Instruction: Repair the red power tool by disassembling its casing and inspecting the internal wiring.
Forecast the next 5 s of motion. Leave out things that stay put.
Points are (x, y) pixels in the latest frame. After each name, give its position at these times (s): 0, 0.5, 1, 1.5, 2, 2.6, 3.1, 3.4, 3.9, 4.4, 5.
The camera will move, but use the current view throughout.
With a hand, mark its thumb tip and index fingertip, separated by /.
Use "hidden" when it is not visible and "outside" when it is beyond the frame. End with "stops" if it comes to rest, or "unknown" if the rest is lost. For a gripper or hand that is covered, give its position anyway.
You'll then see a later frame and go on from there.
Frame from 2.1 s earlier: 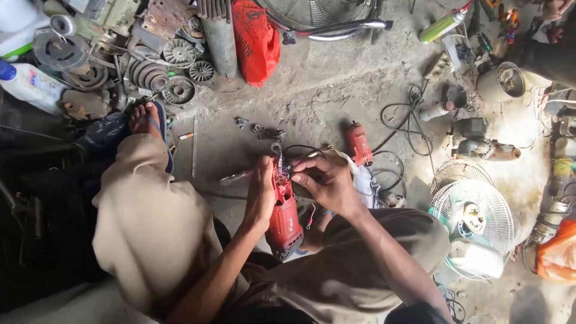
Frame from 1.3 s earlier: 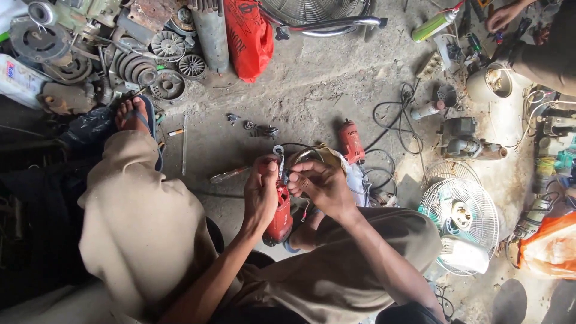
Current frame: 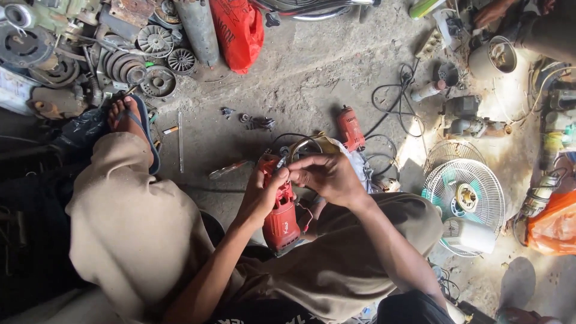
red power tool body with exposed wiring: (280, 212) (284, 228) (285, 241) (289, 246) (293, 244) (294, 244) (295, 244) (295, 244) (296, 242) (297, 233) (285, 213)
left hand: (286, 177)/(282, 171) (280, 178)/(301, 188) (302, 199)/(313, 219) (311, 214)/(313, 224) (314, 238)/(309, 206) (316, 225)/(312, 204) (324, 226)/(318, 204) (326, 224)/(317, 204) (314, 222)/(310, 214) (306, 213)/(304, 204) (295, 194)/(285, 179)
right hand: (290, 177)/(290, 168) (293, 172)/(294, 169) (311, 197)/(320, 192) (318, 217)/(322, 205) (317, 207)/(324, 198) (316, 207)/(324, 198) (317, 205)/(324, 197) (319, 208)/(326, 201) (316, 205)/(321, 197) (312, 182)/(309, 181) (304, 201)/(300, 194)

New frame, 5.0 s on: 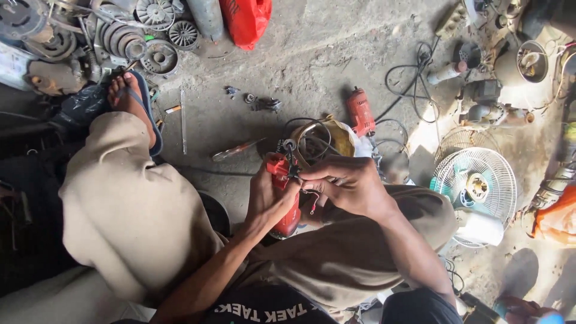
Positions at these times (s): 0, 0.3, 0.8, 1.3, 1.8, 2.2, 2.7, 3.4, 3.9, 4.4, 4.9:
red power tool body with exposed wiring: (285, 198) (284, 197) (283, 193) (279, 187) (275, 182) (275, 182) (276, 184) (277, 185) (276, 184) (276, 180) (278, 185)
left hand: (297, 179)/(287, 162) (303, 178)/(287, 163) (294, 180)/(285, 165) (296, 181)/(282, 166) (295, 176)/(277, 163) (296, 180)/(277, 164) (299, 178)/(280, 165) (295, 182)/(280, 166) (297, 183)/(278, 167) (293, 178)/(277, 166) (296, 184)/(282, 172)
right hand: (305, 187)/(301, 180) (303, 186)/(300, 181) (297, 183)/(296, 178) (297, 180)/(295, 176) (295, 177)/(289, 175) (294, 178)/(289, 178) (295, 177)/(292, 177) (295, 179)/(292, 179) (296, 176)/(296, 176) (293, 180)/(299, 189) (305, 178)/(303, 177)

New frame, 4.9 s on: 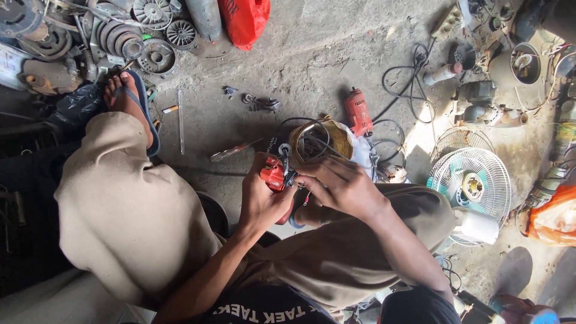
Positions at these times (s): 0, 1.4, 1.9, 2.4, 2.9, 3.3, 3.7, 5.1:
red power tool body with exposed wiring: (275, 183) (283, 237) (282, 241) (286, 239) (286, 230) (284, 227) (283, 224) (227, 200)
screwdriver with clear and orange handle: (235, 149) (235, 149) (235, 149) (235, 149) (235, 149) (235, 149) (235, 149) (241, 161)
left hand: (293, 182)/(279, 171) (314, 222)/(305, 211) (318, 224)/(307, 219) (318, 218)/(309, 215) (312, 202)/(302, 202) (308, 204)/(301, 203) (303, 200)/(297, 196) (230, 171)/(217, 171)
right hand: (302, 176)/(300, 174) (299, 186)/(307, 190) (302, 194)/(303, 200) (298, 191)/(307, 194) (302, 203)/(294, 174) (301, 200)/(294, 184) (295, 194)/(301, 178) (221, 161)/(228, 157)

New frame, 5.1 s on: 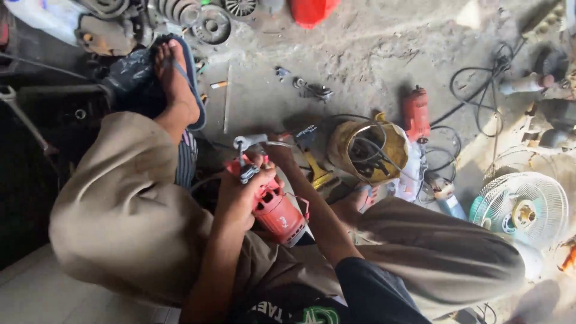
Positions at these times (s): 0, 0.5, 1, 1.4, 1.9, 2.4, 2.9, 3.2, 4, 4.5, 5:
red power tool body with exposed wiring: (270, 202) (269, 208) (277, 204) (273, 197) (274, 201) (272, 181) (273, 179) (272, 176) (271, 190) stops
screwdriver with clear and orange handle: (275, 143) (295, 165) (352, 228) (350, 230) (349, 233) (347, 227) (343, 214) (343, 216) (343, 207) (343, 208) (342, 202)
left hand: (277, 171)/(262, 167) (281, 180)/(271, 177) (292, 179)/(285, 170) (288, 179)/(279, 167) (290, 183)/(279, 166) (289, 179)/(278, 163) (288, 177)/(278, 164) (288, 179)/(278, 169) (285, 171)/(281, 172) (289, 164)/(282, 167) (284, 160)/(280, 164)
right hand: (256, 140)/(263, 137) (313, 181)/(314, 177) (368, 253)/(361, 233) (365, 251)/(358, 238) (361, 250)/(354, 239) (360, 244)/(358, 232) (348, 247)/(363, 214) (361, 226)/(359, 220) (366, 231)/(361, 211) (354, 234)/(340, 222) (363, 222)/(352, 207)

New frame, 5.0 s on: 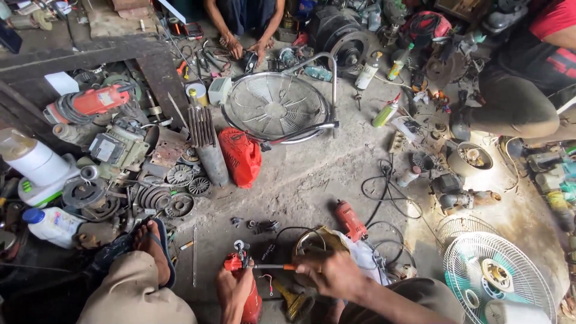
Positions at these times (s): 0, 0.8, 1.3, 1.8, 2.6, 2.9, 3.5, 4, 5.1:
red power tool body with exposed wiring: (245, 288) (245, 288) (246, 262) (252, 271) stops
screwdriver with clear and orange handle: (290, 267) (289, 272) (302, 215) (294, 242) (293, 254) (299, 251) (295, 256) (296, 252) (289, 255)
left hand: (250, 262)/(249, 268) (250, 261)/(247, 268) (242, 232)/(239, 235) (253, 243)/(249, 243) (251, 248)/(247, 253) (248, 248)/(246, 254) (251, 251)/(248, 246) (255, 248)/(247, 252) (253, 250)/(248, 246)
right hand: (301, 269)/(293, 263) (297, 270)/(299, 282) (306, 224)/(313, 222) (299, 254)/(292, 244) (317, 260)/(293, 246) (325, 258)/(300, 245) (305, 265)/(293, 250) (311, 259)/(296, 247) (298, 263)/(288, 251)

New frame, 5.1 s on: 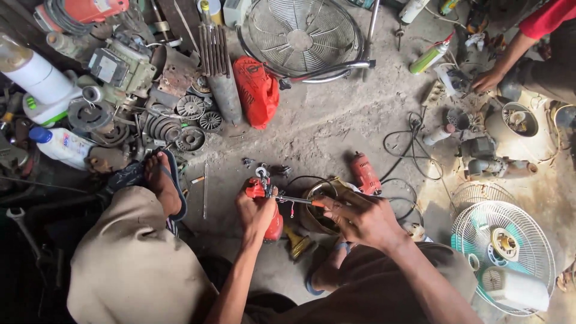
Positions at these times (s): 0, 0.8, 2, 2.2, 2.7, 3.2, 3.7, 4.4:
right hand: (327, 213)/(317, 199) (335, 211)/(323, 196) (327, 223)/(336, 204) (330, 213)/(330, 206) (326, 210)/(326, 199) (331, 216)/(327, 197) (332, 209)/(325, 215) (326, 210)/(318, 198)

